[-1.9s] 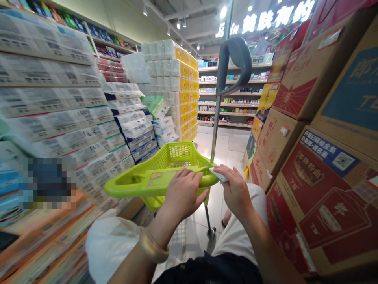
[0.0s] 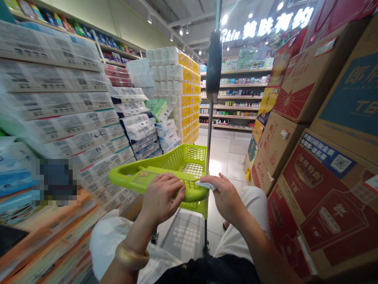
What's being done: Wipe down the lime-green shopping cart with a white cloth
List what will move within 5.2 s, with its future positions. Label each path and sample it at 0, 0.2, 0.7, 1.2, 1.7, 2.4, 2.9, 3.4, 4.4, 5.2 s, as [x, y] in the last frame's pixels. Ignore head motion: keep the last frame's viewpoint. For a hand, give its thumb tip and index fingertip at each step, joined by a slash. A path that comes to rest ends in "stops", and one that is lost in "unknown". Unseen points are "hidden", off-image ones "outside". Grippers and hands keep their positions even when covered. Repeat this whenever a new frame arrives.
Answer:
white cloth: [206, 185] [199, 190] [201, 192] [204, 189] [209, 184] [209, 193] [215, 193] [202, 196] [214, 180] [199, 172]
left hand: [185, 188]/[184, 193] [186, 187]/[185, 193] [186, 189]/[186, 193] [186, 189]/[186, 192] [185, 189]/[186, 193] [186, 189]/[186, 194] [186, 190]/[186, 194] [186, 189]/[186, 193] [176, 188]/[172, 197] [193, 204]/[194, 205]
right hand: [213, 188]/[198, 184] [208, 192]/[192, 188] [210, 192]/[196, 191] [210, 190]/[196, 187] [214, 188]/[200, 184] [218, 201]/[203, 191] [222, 200]/[209, 189] [214, 201]/[198, 195] [214, 182]/[208, 176] [199, 170]/[193, 162]

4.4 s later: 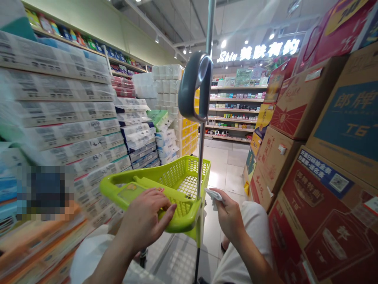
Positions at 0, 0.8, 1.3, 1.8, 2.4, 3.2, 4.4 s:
lime-green shopping cart: [172, 185] [174, 191] [181, 188] [191, 187] [196, 187] [192, 187] [188, 189]
white cloth: [214, 196] [200, 187] [210, 175] [209, 180] [212, 180] [199, 161] [193, 172]
left hand: [176, 204]/[171, 214] [193, 222]/[193, 223] [201, 220]/[199, 223] [201, 217]/[198, 220] [197, 213]/[199, 208] [188, 213]/[187, 215] [176, 212]/[173, 215]
right hand: [214, 197]/[208, 191] [201, 185]/[195, 176] [211, 177]/[215, 161] [211, 190]/[204, 181] [213, 178]/[210, 170] [200, 154]/[195, 154] [192, 177]/[187, 166]

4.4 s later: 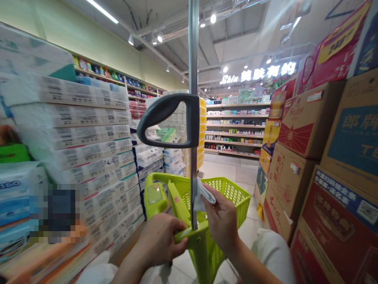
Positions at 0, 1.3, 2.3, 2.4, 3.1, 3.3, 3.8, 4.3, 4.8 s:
lime-green shopping cart: [198, 213] [193, 212] [189, 213] [190, 213] [187, 208] [188, 210] [188, 210] [193, 210] [192, 213]
white cloth: [203, 195] [186, 159] [184, 193] [183, 199] [169, 141] [154, 139] [184, 122] [193, 160] [191, 206]
left hand: [186, 241]/[182, 244] [186, 182]/[186, 153] [177, 178]/[183, 150] [177, 178]/[180, 150] [160, 158]/[155, 136] [161, 156]/[157, 136] [159, 140]/[159, 140] [179, 160]/[177, 149] [189, 192]/[187, 179]
right hand: [203, 201]/[198, 188] [193, 170]/[179, 159] [192, 207]/[177, 202] [193, 208]/[178, 204] [178, 158]/[161, 149] [161, 153]/[137, 146] [194, 134]/[174, 125] [190, 162]/[187, 152] [188, 206]/[183, 197]

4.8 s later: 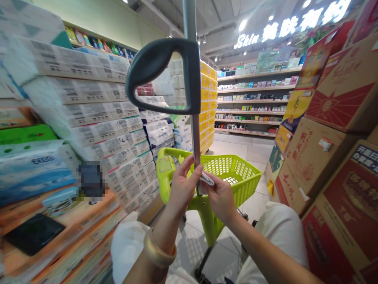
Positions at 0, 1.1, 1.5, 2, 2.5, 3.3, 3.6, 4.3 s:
lime-green shopping cart: [207, 185] [201, 186] [198, 185] stops
white cloth: [205, 179] [196, 200] [195, 200] [200, 197] [195, 199] [193, 202] [190, 201] [189, 201]
left hand: [203, 166]/[200, 154] [191, 191]/[188, 191] [188, 197]/[185, 196] [188, 197]/[185, 198] [187, 197]/[184, 198] [183, 197]/[181, 194] [182, 197]/[179, 196] [181, 202]/[180, 194]
right hand: [201, 179]/[196, 171] [200, 203]/[187, 197] [193, 211]/[191, 192] [195, 210]/[189, 211] [202, 214]/[192, 190] [196, 212]/[187, 198] [189, 211]/[184, 199] [187, 212]/[182, 199]

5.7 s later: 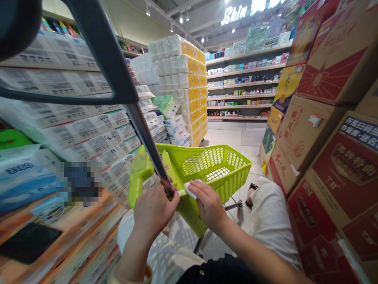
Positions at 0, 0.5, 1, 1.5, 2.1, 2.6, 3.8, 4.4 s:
white cloth: [190, 189] [188, 191] [181, 196] [186, 192] [196, 187] [190, 188] [192, 190] [192, 192]
left hand: [174, 190]/[169, 185] [174, 190]/[169, 186] [173, 190]/[168, 187] [171, 190]/[167, 188] [171, 190]/[166, 185] [171, 189]/[166, 186] [169, 190]/[164, 186] [192, 205]/[191, 182]
right hand: [195, 196]/[183, 187] [195, 197]/[182, 188] [189, 202]/[176, 192] [193, 198]/[181, 190] [200, 192]/[188, 184] [196, 193]/[184, 186] stops

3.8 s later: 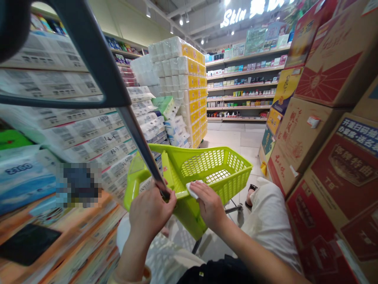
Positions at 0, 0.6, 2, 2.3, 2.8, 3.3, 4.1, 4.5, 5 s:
white cloth: [192, 190] [192, 192] [201, 187] [205, 184] [204, 187] [200, 187] [201, 189] [209, 184] [207, 186]
left hand: [169, 190]/[164, 187] [191, 205]/[191, 182] [192, 205]/[193, 187] stops
right hand: [197, 196]/[185, 187] [198, 196]/[187, 187] [206, 191]/[196, 183] [210, 189]/[199, 181] [208, 190]/[197, 182] [205, 191]/[195, 183] [206, 192]/[195, 183] [214, 190]/[203, 181] [213, 191]/[203, 183]

